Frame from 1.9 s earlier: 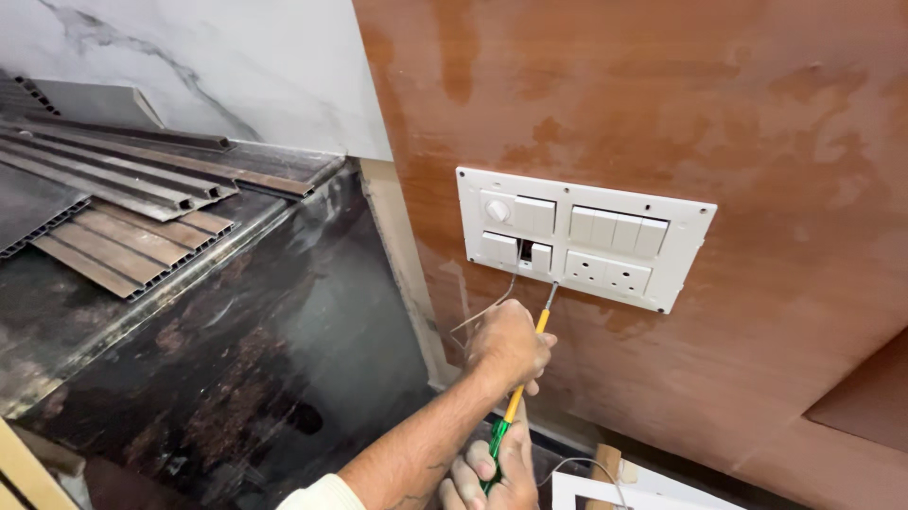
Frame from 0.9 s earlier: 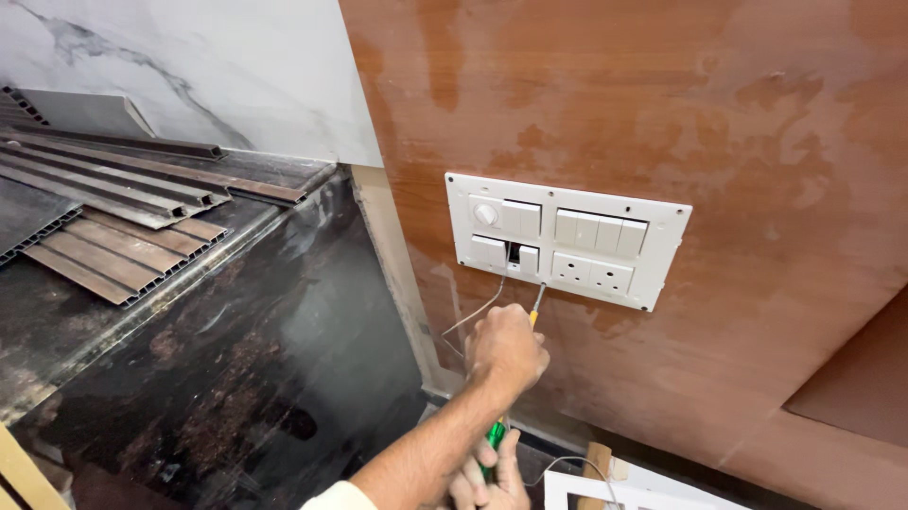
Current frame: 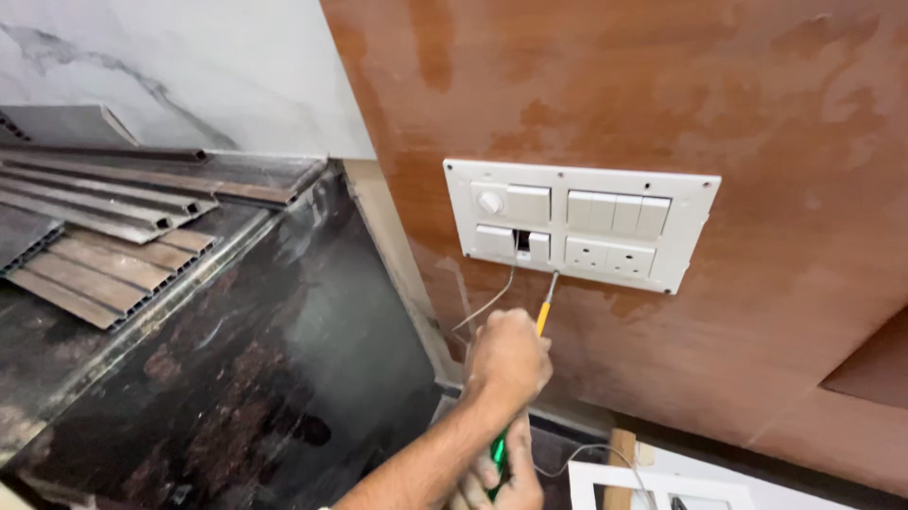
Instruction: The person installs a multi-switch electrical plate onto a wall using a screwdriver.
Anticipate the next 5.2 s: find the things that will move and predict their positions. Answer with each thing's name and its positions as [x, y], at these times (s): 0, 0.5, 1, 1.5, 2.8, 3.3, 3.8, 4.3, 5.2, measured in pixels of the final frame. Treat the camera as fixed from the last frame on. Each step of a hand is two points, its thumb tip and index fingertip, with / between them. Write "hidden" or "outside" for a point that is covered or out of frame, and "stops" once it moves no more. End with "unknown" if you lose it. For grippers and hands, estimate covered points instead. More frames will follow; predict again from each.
yellow screwdriver with green handle: [541, 323] [536, 323] [517, 396] [515, 400] [545, 323] [542, 327] [547, 321] [522, 395] [530, 398]
left hand: [548, 345]/[529, 344] [545, 342]/[529, 346] [550, 329]/[536, 354] [548, 336]/[540, 363] [558, 335]/[540, 339] [553, 337]/[535, 349] [557, 339]/[544, 343] [558, 320]/[544, 345] [563, 321]/[553, 344]
right hand: [522, 422]/[492, 409] [522, 427]/[505, 386] [519, 421]/[496, 458] [503, 420]/[495, 391] [514, 423]/[493, 387] [514, 421]/[494, 389] [514, 423]/[495, 394] [519, 427]/[516, 395] [537, 421]/[515, 385]

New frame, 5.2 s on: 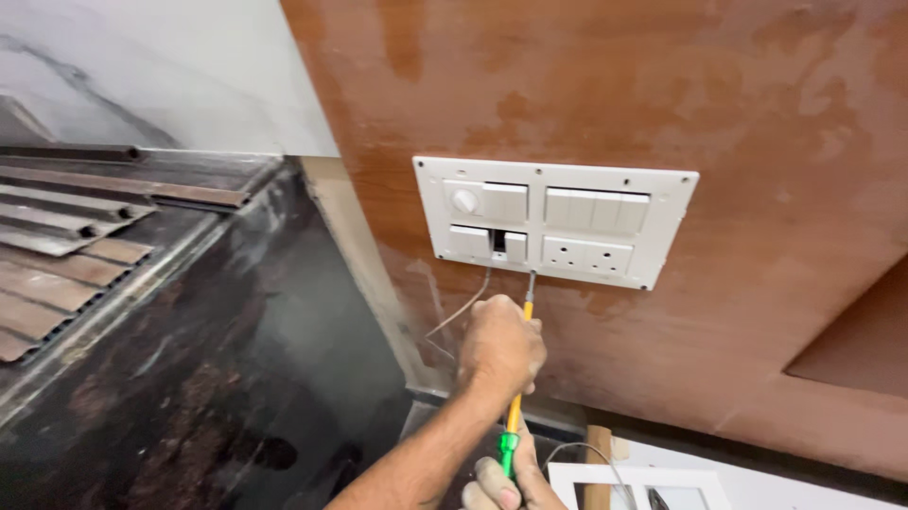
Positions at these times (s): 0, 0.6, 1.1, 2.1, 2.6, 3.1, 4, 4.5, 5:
left hand: [547, 322]/[537, 346] [546, 327]/[537, 348] [536, 324]/[524, 354] [547, 316]/[533, 331] [548, 304]/[534, 338] [535, 340]/[535, 336] [538, 312]/[532, 336] [542, 324]/[538, 347] [541, 323]/[536, 351]
right hand: [523, 427]/[498, 390] [527, 440]/[522, 407] [511, 451]/[487, 505] [514, 431]/[505, 395] [511, 440]/[502, 404] [502, 464]/[479, 408] [523, 437]/[510, 387] [519, 448]/[507, 433] [499, 447]/[492, 400]

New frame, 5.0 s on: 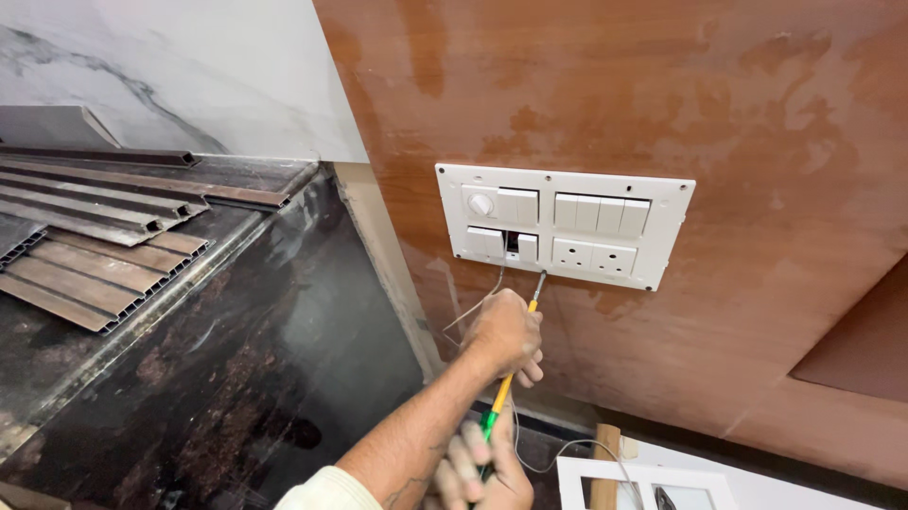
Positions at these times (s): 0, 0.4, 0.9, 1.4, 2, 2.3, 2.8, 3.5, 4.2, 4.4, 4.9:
yellow screwdriver with green handle: [505, 385] [506, 378] [513, 384] [513, 391] [510, 380] [499, 381] [507, 382] [509, 392] [523, 398] stops
left hand: [545, 313]/[540, 339] [544, 312]/[534, 343] [540, 319]/[539, 332] [537, 318]/[537, 331] [542, 318]/[534, 337] [543, 324]/[537, 345] [540, 314]/[534, 334] [542, 322]/[533, 337] [531, 337]/[540, 356] [532, 341]/[537, 369] [537, 342]/[546, 368]
right hand: [504, 426]/[499, 385] [507, 410]/[507, 397] [516, 430]/[515, 415] [523, 431]/[502, 384] [516, 415]/[484, 422] [493, 409]/[457, 396] [501, 413]/[475, 401] [521, 428]/[486, 423] [542, 454]/[520, 428] [536, 464]/[517, 447] [517, 468]/[510, 468]

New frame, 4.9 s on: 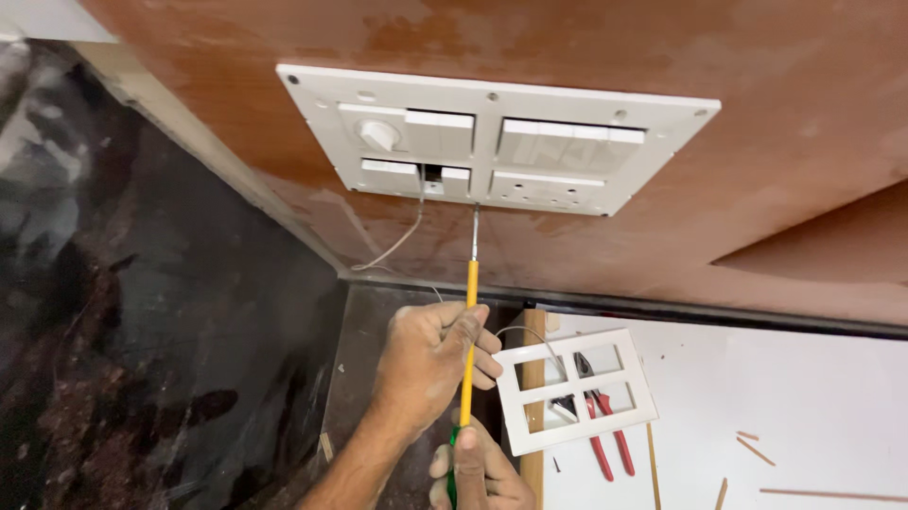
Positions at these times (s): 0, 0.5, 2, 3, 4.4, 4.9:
yellow screwdriver with green handle: [468, 366] [485, 357] [502, 355] [468, 375] [469, 359] [469, 362]
left hand: [482, 308]/[495, 334] [489, 304]/[503, 333] [459, 296]/[479, 315] [464, 330]/[476, 363] [474, 320]/[486, 335] [478, 338]/[485, 344]
right hand: [467, 432]/[455, 420] [503, 412]/[490, 404] [479, 415]/[484, 423] [471, 470]/[466, 454] [457, 436]/[479, 416] [455, 437]/[485, 421]

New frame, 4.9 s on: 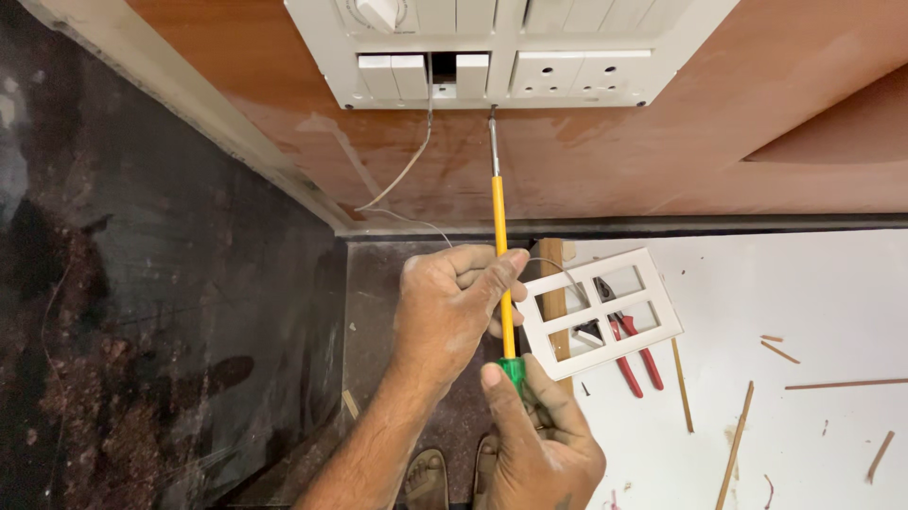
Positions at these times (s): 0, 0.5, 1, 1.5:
yellow screwdriver with green handle: [505, 288] [500, 296] [511, 305] [623, 366]
left hand: [517, 256]/[522, 265] [509, 246]/[519, 261] [518, 116]/[522, 130] [591, 346]/[599, 353]
right hand: [497, 369]/[524, 353] [486, 377]/[512, 366] [516, 388]/[515, 366] [622, 443]/[609, 433]

